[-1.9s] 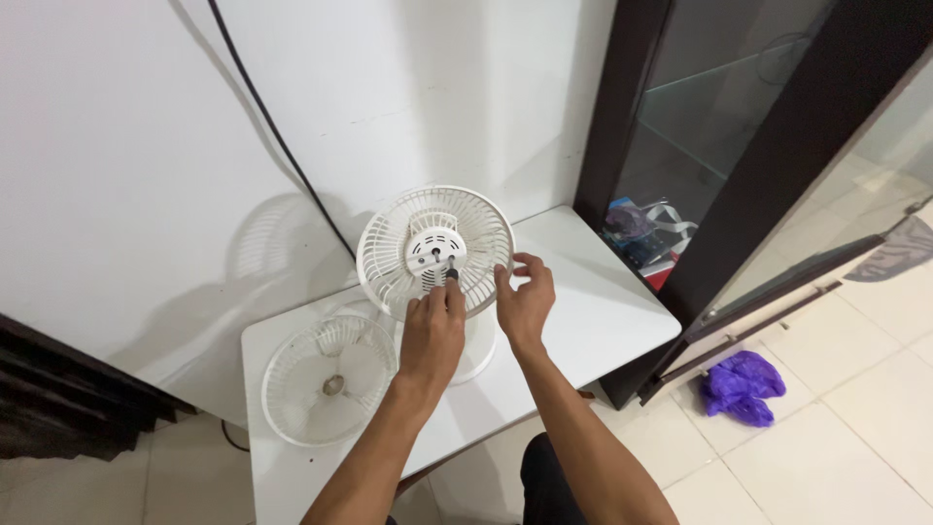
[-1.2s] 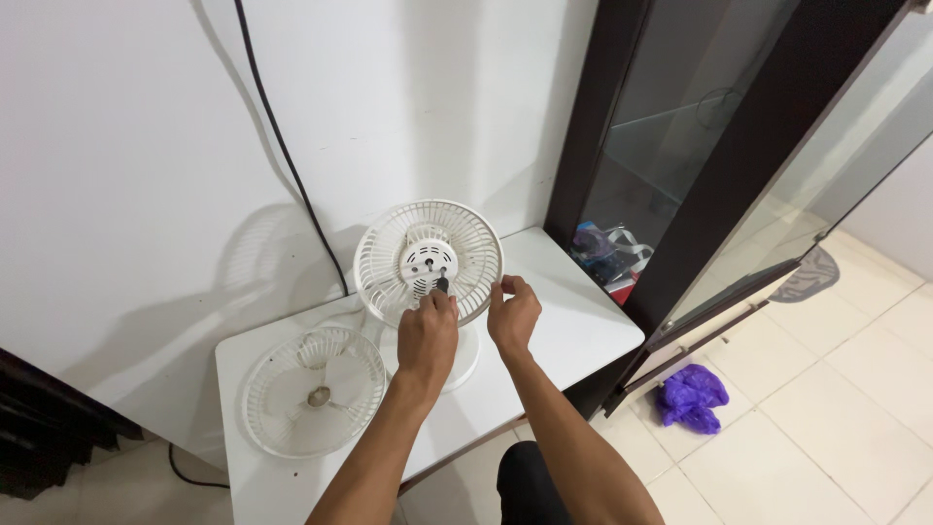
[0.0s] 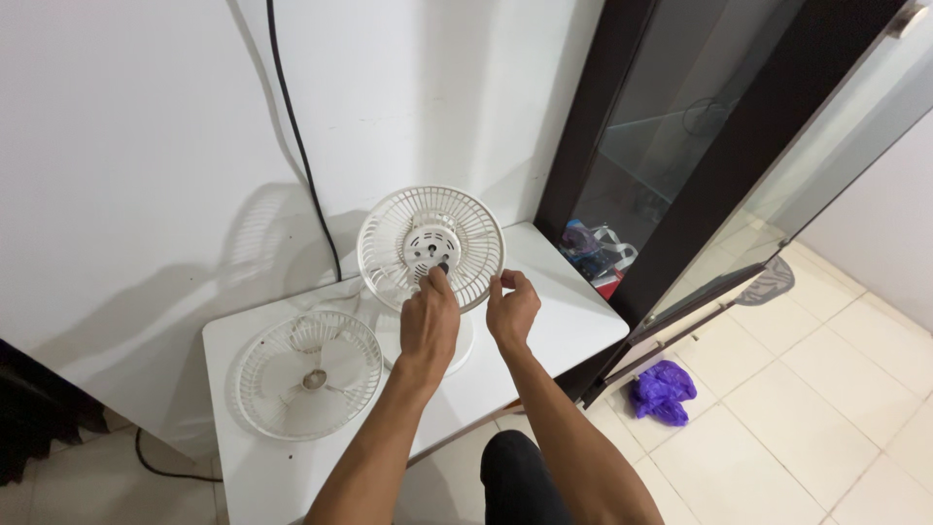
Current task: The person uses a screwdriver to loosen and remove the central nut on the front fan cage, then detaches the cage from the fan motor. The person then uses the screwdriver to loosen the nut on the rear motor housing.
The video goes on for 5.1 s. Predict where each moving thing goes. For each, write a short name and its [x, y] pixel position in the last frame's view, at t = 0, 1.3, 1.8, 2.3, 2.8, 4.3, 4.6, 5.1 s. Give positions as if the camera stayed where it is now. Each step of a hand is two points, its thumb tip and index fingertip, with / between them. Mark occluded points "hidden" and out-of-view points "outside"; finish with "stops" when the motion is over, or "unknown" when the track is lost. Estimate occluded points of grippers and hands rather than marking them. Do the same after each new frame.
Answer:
left hand: [445, 293]/[436, 279] [458, 287]/[441, 291] [444, 303]/[435, 284] [460, 288]/[439, 296] [454, 301]/[437, 276] [464, 293]/[436, 297] [452, 314]/[450, 288] [460, 300]/[444, 289]
right hand: [496, 278]/[502, 276] [495, 276]/[502, 274] [497, 278]/[502, 276] [497, 277]/[503, 274] [497, 277]/[503, 276] [450, 275]/[437, 285] [448, 271]/[438, 281] [449, 279]/[438, 283]

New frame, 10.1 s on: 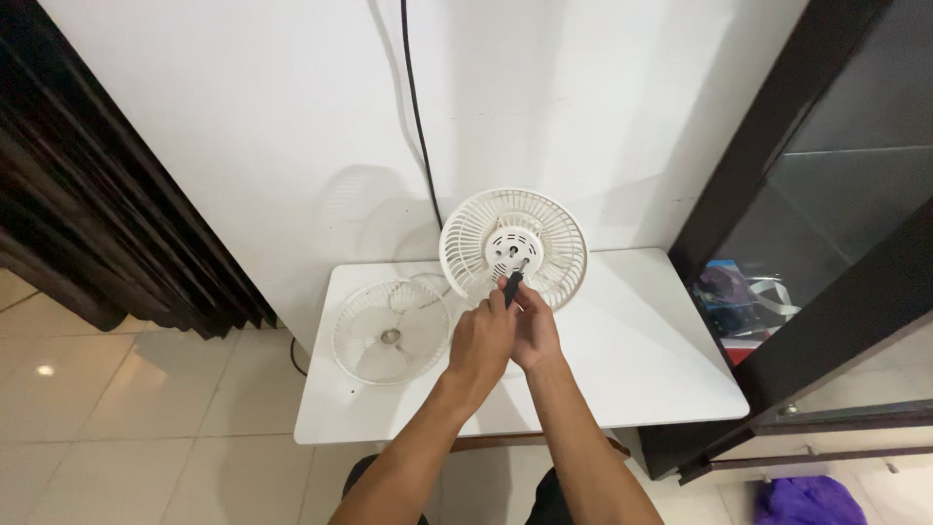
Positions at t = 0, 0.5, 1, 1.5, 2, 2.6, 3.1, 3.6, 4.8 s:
left hand: [516, 310]/[498, 307] [520, 310]/[507, 296] [520, 312]/[509, 285] [522, 305]/[505, 295] [518, 309]/[504, 291] [516, 314]/[505, 301] [516, 312]/[501, 281] [517, 308]/[501, 296] [516, 313]/[502, 300]

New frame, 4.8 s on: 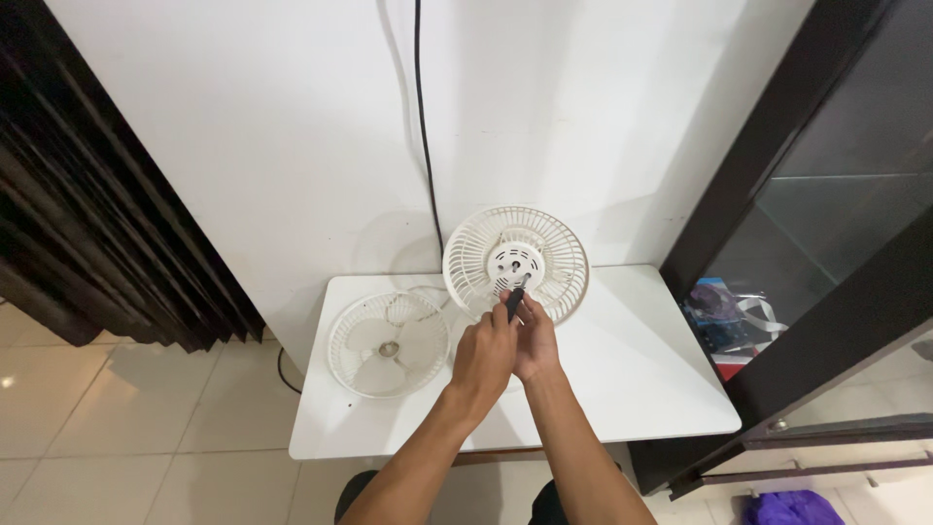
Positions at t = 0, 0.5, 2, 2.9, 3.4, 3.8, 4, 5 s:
left hand: [517, 327]/[503, 314] [515, 326]/[506, 312] [514, 326]/[506, 292] [510, 333]/[510, 294] [524, 317]/[508, 293] [526, 319]/[517, 303] [526, 317]/[512, 294] [524, 317]/[510, 293]

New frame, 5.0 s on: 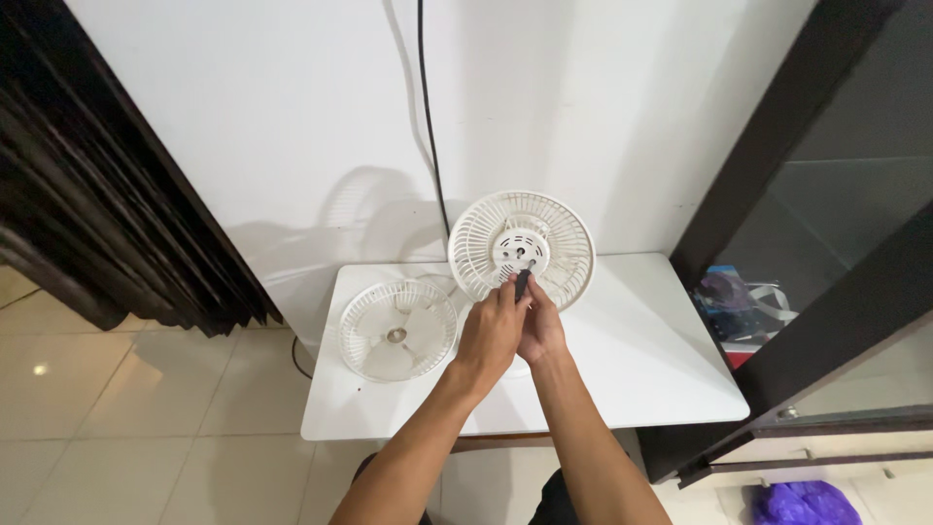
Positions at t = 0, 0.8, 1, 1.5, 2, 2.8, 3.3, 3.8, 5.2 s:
black-handled screwdriver: [522, 281] [518, 283] [517, 284] [514, 285] [514, 285] [513, 288] [512, 287] [489, 301] [486, 274]
left hand: [527, 302]/[513, 278] [515, 307]/[509, 278] [518, 310]/[508, 289] [512, 308]/[504, 286] [512, 306]/[503, 287] [509, 312]/[499, 289] [513, 311]/[498, 295] [479, 315]/[475, 296] [483, 299]/[475, 276]
right hand: [532, 280]/[516, 280] [529, 280]/[513, 284] [529, 275]/[515, 281] [525, 277]/[511, 282] [527, 284]/[512, 288] [527, 282]/[512, 288] [527, 280]/[507, 284] [514, 286]/[496, 287] [516, 257]/[517, 246]

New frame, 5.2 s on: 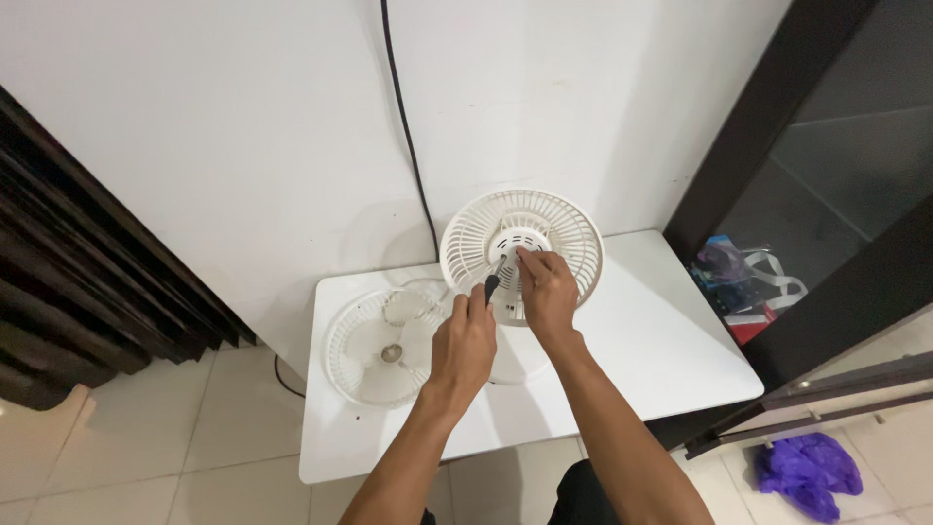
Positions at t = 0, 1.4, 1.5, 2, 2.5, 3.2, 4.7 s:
left hand: [492, 312]/[479, 288] [497, 310]/[480, 293] [497, 307]/[479, 294] [495, 314]/[480, 294] [500, 296]/[479, 292] [494, 301]/[483, 279] [489, 286]/[473, 295]

